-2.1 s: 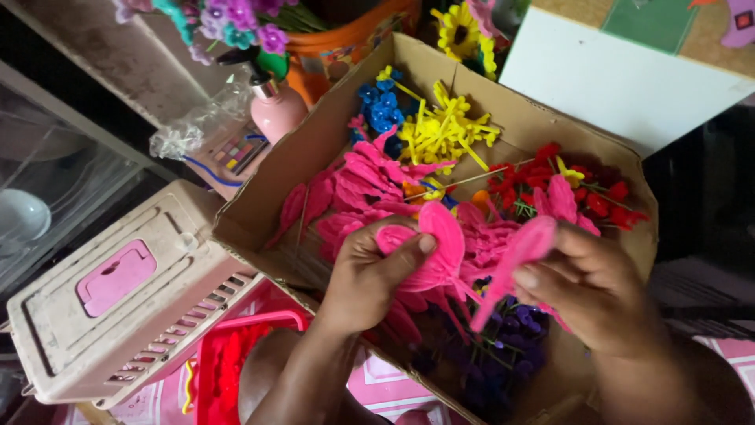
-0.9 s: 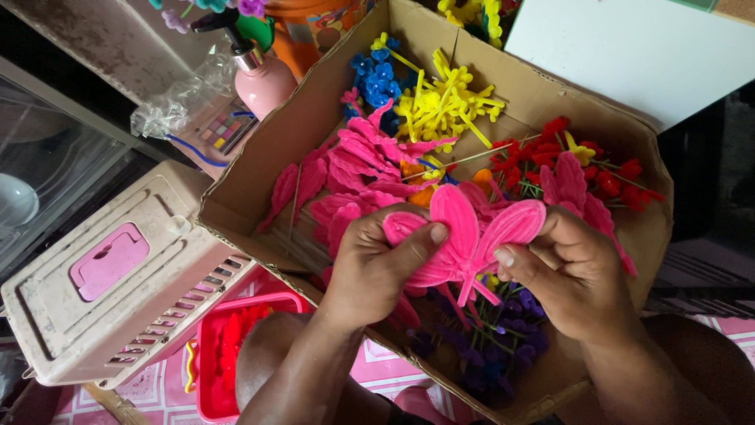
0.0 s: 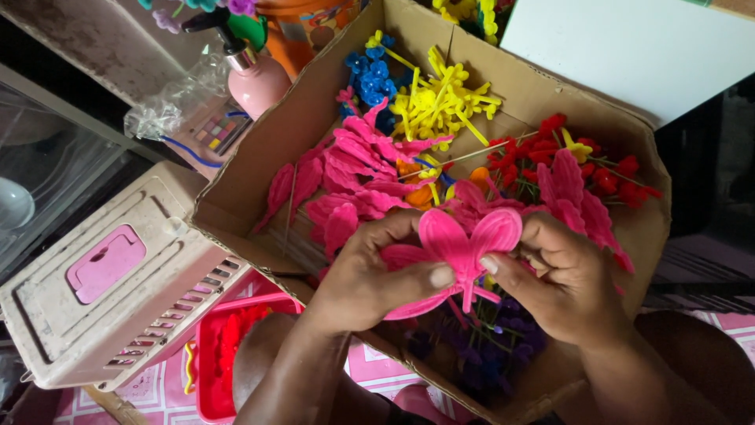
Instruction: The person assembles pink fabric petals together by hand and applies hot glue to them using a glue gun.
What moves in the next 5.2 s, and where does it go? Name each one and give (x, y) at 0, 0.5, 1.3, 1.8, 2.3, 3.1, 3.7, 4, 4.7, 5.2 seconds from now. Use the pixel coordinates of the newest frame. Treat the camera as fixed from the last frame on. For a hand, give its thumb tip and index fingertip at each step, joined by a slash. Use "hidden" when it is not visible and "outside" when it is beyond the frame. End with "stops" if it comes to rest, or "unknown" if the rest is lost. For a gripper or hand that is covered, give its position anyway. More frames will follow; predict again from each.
pink petal cluster: (436, 262) (443, 264) (446, 272) (448, 280) (452, 279) (449, 274) (444, 267) (440, 263) (446, 270) (447, 267)
pink petal: (495, 237) (502, 234) (488, 250) (484, 250) (491, 244) (482, 245) (468, 234) (460, 225) (466, 220) (464, 220)
left hand: (451, 268)/(457, 241) (459, 251)/(466, 245) (453, 275)/(466, 270) (461, 280)/(465, 271) (462, 267)/(469, 269) (467, 265)/(466, 271) (454, 248)/(418, 280) (448, 243)/(421, 274) (459, 251)/(465, 258) (459, 250)/(460, 260)
right hand: (487, 262)/(488, 244) (496, 259)/(498, 239) (485, 275)/(484, 261) (484, 276)/(484, 261) (487, 273)/(494, 258) (479, 274)/(485, 262) (698, 142)/(692, 138) (623, 193)/(618, 198) (475, 248)/(479, 260) (473, 252)/(492, 273)

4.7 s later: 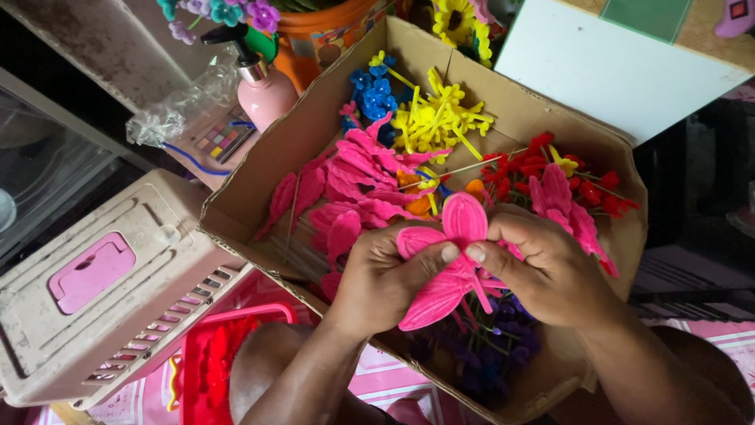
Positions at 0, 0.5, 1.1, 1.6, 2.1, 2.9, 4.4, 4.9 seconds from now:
pink petal cluster: (446, 269) (447, 266) (437, 267) (431, 265) (432, 296) (435, 313) stops
pink petal: (465, 223) (462, 223) (451, 227) (440, 224) (450, 259) (455, 277) stops
pink-purple hot glue gun: (735, 17) (735, 17) (732, 5) (682, 149) (620, 327) (585, 330) (562, 345) (564, 343)
left hand: (459, 250)/(465, 257) (459, 249)/(459, 259) (447, 246)/(420, 275) (435, 249)/(431, 251) (439, 278)/(420, 287) (438, 301)/(439, 296) stops
right hand: (472, 249)/(475, 261) (471, 252)/(487, 272) (754, 46)/(752, 32) unknown

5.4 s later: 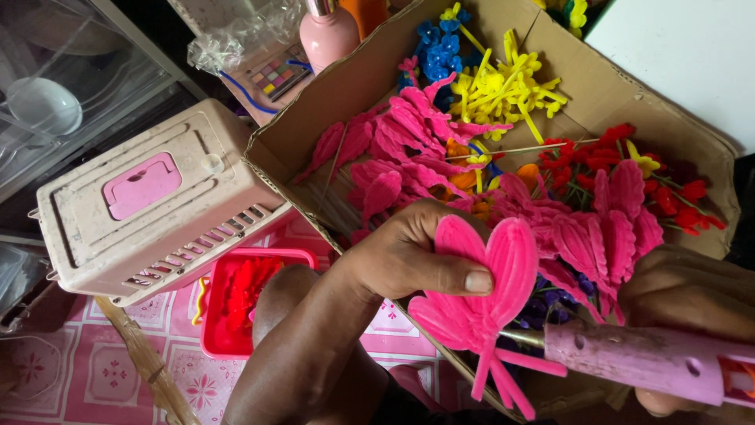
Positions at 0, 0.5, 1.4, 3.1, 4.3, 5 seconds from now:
pink petal cluster: (478, 295) (478, 296) (478, 298) (477, 297) (384, 189) (400, 231)
pink petal: (512, 262) (512, 263) (512, 265) (504, 266) (377, 133) (398, 183)
pink-purple hot glue gun: (649, 361) (650, 361) (656, 360) hidden outside outside
left hand: (485, 285)/(484, 280) (484, 285)/(482, 280) (485, 288)/(487, 283) (481, 289)/(466, 280) (381, 160)/(370, 172) (399, 206)/(390, 213)
right hand: (636, 392)/(620, 328) (640, 399)/(625, 324) (654, 393)/(636, 317) outside (515, 208)/(511, 203) (524, 204)/(525, 186)

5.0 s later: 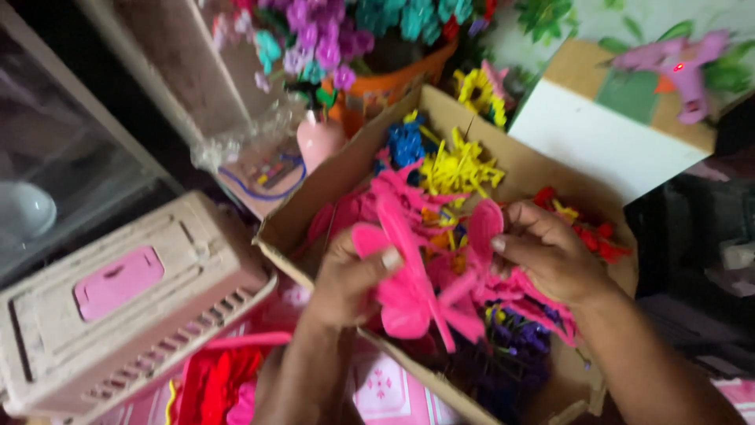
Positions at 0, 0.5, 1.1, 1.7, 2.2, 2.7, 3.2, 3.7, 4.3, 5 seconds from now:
pink petal cluster: (405, 274) (458, 308) (448, 263) (452, 263) (453, 262) (453, 295) (471, 297) (469, 269) (473, 273) (477, 272)
pink petal: (399, 236) (466, 272) (458, 231) (461, 231) (461, 230) (455, 259) (476, 265) (478, 237) stops
pink petal: (484, 234) (500, 216) (520, 232) (509, 238) (628, 243) (552, 222) (572, 229) (522, 249) stops
left hand: (402, 254)/(394, 261) (460, 289)/(456, 289) (453, 250)/(448, 264) (457, 254)/(455, 267) (456, 244)/(446, 268) (452, 277)/(445, 288) (472, 283)/(464, 295) (473, 253)/(458, 281) (475, 263)/(470, 277) (482, 260)/(479, 272)
right hand: (492, 245)/(490, 232) (491, 234)/(488, 220) (519, 252)/(523, 235) (501, 252)/(503, 240) (599, 254)/(584, 246) (547, 250)/(558, 210) (569, 248)/(571, 232) (522, 266)/(512, 253) (517, 266)/(511, 264) (520, 265)/(515, 262)

